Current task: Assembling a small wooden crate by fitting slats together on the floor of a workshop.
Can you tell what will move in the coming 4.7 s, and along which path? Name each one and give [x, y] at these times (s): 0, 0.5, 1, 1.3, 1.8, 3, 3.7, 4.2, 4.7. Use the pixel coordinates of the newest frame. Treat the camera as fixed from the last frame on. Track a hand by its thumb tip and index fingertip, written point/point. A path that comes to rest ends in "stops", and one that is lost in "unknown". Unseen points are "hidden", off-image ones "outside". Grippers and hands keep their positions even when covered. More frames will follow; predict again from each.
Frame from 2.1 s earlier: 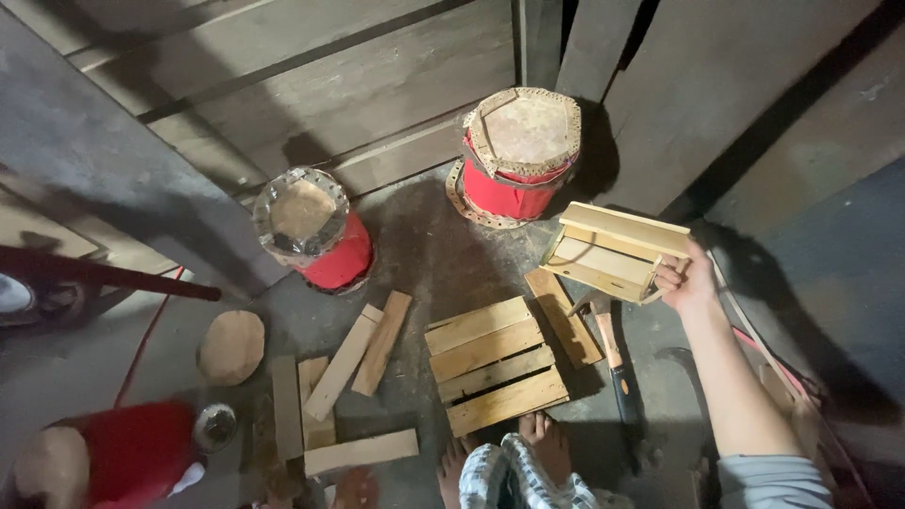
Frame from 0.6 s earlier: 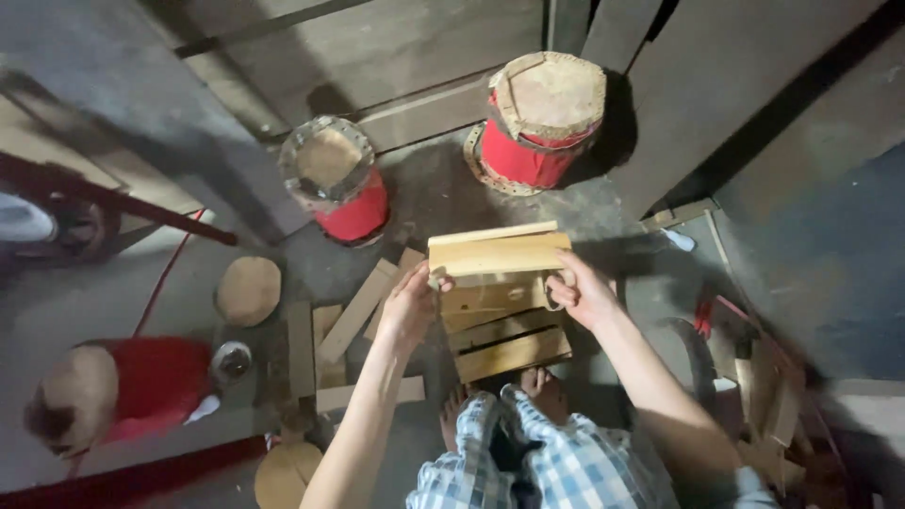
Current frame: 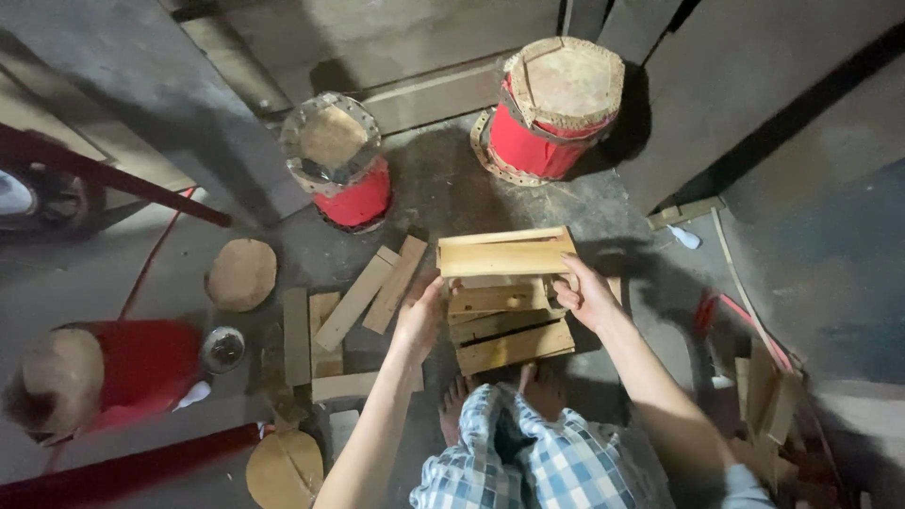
small wooden slat crate with curved handles: [505, 260] [506, 262] [504, 262] [505, 264] [505, 268] [506, 268] [503, 266] [503, 270] [507, 279]
left hand: [441, 274]/[438, 266] [438, 296]/[439, 291] [437, 305]/[437, 296] [436, 302]/[437, 298] [437, 306]/[440, 302] [437, 303]/[437, 301] [436, 308]/[435, 303] [442, 299]/[442, 294] [449, 303]/[442, 295]
right hand: [554, 249]/[567, 262] [552, 245]/[566, 261] [556, 256]/[557, 262] [555, 253]/[556, 262] [574, 253]/[558, 259] [546, 293]/[549, 288] [544, 289]/[549, 289] [546, 296]/[552, 292] [542, 297]/[552, 274]

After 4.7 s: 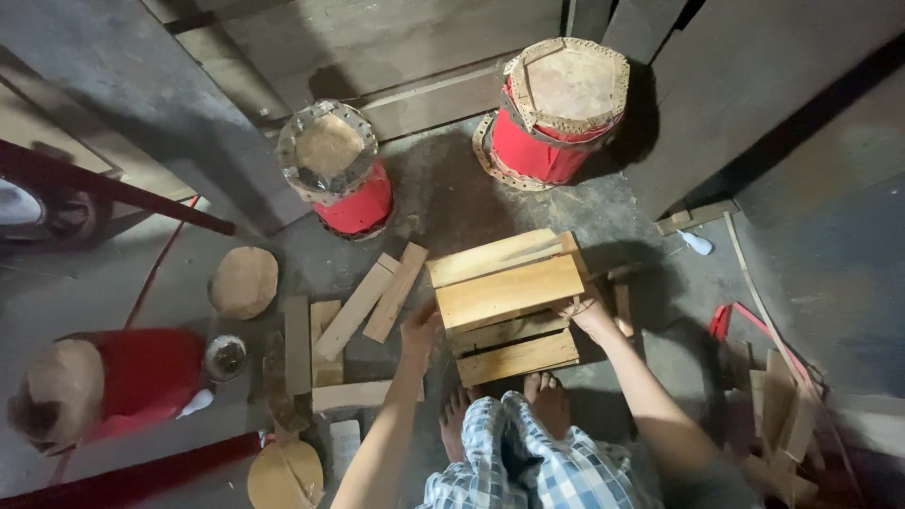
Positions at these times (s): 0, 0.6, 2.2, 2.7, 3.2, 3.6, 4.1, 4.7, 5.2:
brown wooden slat: [394, 291] [394, 291] [394, 291] [384, 293] [370, 384] [474, 362] [500, 321] [497, 312] [493, 313]
left hand: [446, 309]/[439, 300] [445, 294]/[445, 284] [385, 306]/[384, 298] [388, 334]/[373, 323] [335, 424]/[337, 400] [433, 385]/[431, 352] [453, 344]/[437, 323] [452, 333]/[433, 308] [448, 327]/[431, 304]
right hand: [543, 301]/[553, 279] [584, 280]/[572, 279] [538, 314]/[539, 303] [537, 313]/[540, 303] [540, 309]/[543, 300] [540, 304]/[549, 302] [536, 297]/[544, 297] [538, 294]/[541, 289] [541, 297]/[547, 294]

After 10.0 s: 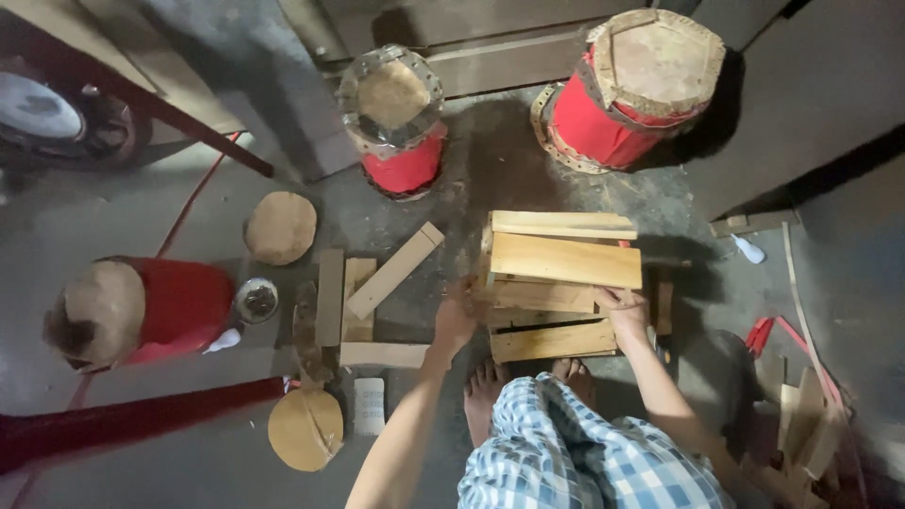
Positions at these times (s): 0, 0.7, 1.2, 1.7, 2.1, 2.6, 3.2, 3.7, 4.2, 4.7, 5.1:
brown wooden slat: [539, 296] [530, 295] [538, 300] [552, 301] [555, 304] [533, 300] [533, 301] [531, 320] [399, 377] [390, 365] [413, 338]
left hand: [486, 303]/[474, 278] [487, 306]/[475, 278] [489, 303]/[477, 278] [493, 306]/[480, 279] [497, 304]/[470, 277] [444, 343]/[437, 321] [461, 302]/[453, 289] [460, 308]/[463, 305] [336, 378]/[339, 369] [422, 373]/[431, 342] [418, 333]/[406, 312]
right hand: [589, 288]/[595, 287] [592, 288]/[598, 285] [588, 290]/[593, 286] [587, 289]/[590, 284] [587, 283]/[600, 264] [586, 284]/[592, 280] [591, 288]/[595, 285] [587, 287]/[592, 283] [588, 287]/[593, 283] stops

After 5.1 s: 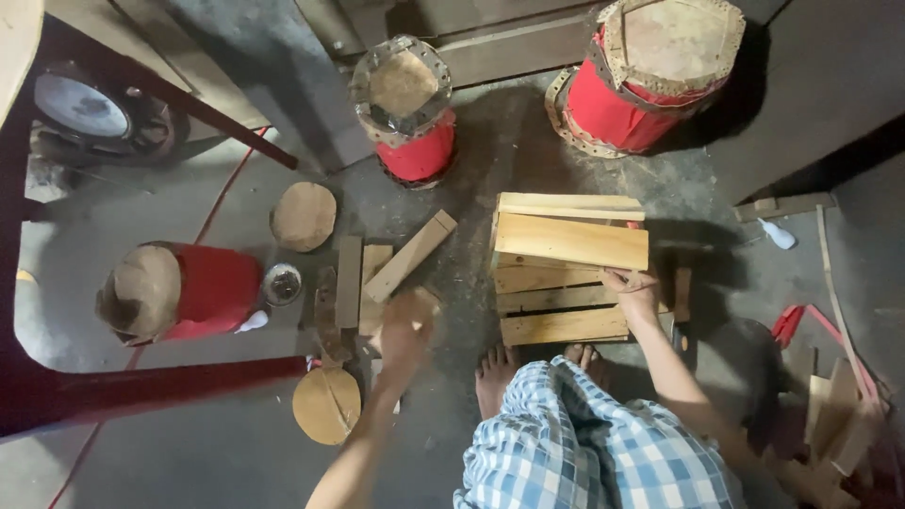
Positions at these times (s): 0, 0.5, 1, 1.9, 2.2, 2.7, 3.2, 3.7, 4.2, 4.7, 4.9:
brown wooden slat: [413, 310] [390, 300] [392, 295] [428, 277] [465, 313] stops
pale wooden slat: [406, 320] [402, 305] [401, 301] [437, 265] hidden hidden hidden hidden hidden hidden hidden
left hand: [426, 312]/[416, 292] [423, 299]/[380, 285] [421, 298]/[396, 287] [447, 286]/[440, 274] [480, 210]/[473, 213] [504, 224]/[496, 209] [510, 236]/[501, 214] [517, 248]/[506, 225] [517, 252]/[504, 222] [520, 269]/[506, 239] [522, 282]/[509, 250]
right hand: [598, 273]/[612, 265] [600, 273]/[605, 269] [599, 272]/[606, 267] [600, 272]/[604, 267] [601, 269]/[605, 268] [612, 259]/[612, 262] [656, 223]/[655, 221] [643, 227]/[651, 194] [647, 230]/[654, 201] [640, 229]/[656, 212] [646, 221]/[663, 218]

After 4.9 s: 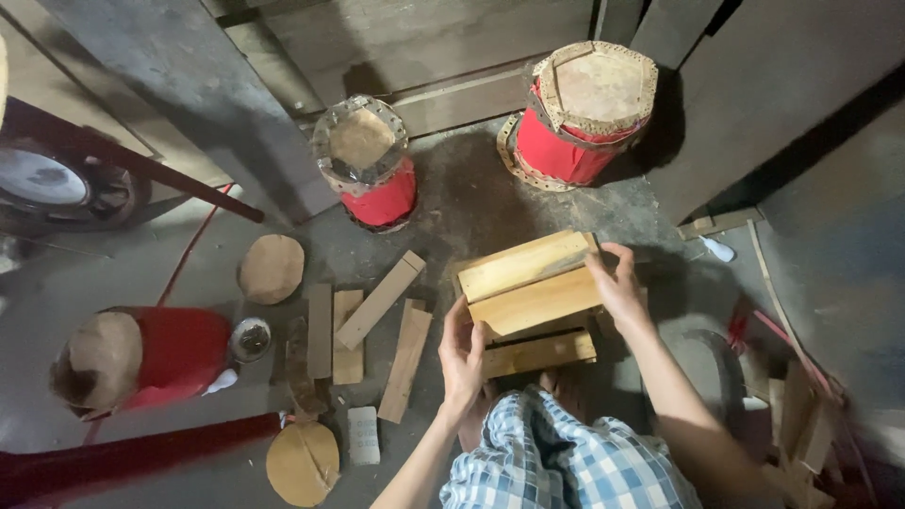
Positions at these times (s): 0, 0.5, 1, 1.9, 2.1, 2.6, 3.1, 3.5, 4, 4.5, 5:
small wooden slat crate with curved handles: [530, 286] [531, 290] [534, 301] [534, 297] [532, 288] [524, 274] [524, 270] [520, 267] [518, 262] stops
left hand: [479, 321]/[465, 292] [465, 286]/[458, 288] [469, 308]/[474, 301] [467, 299]/[472, 297] [468, 283]/[468, 287] [459, 257]/[463, 269] [457, 254]/[463, 269] [455, 252]/[457, 261] [456, 243]/[460, 253] [454, 240]/[462, 252] [435, 290]/[443, 286]
right hand: [587, 253]/[603, 248] [586, 254]/[595, 267] [591, 270]/[589, 277] [603, 265]/[606, 281] [603, 277]/[603, 281] [584, 270]/[583, 284] [606, 252]/[594, 274] [592, 289]/[573, 288] [565, 304]/[557, 295] stops

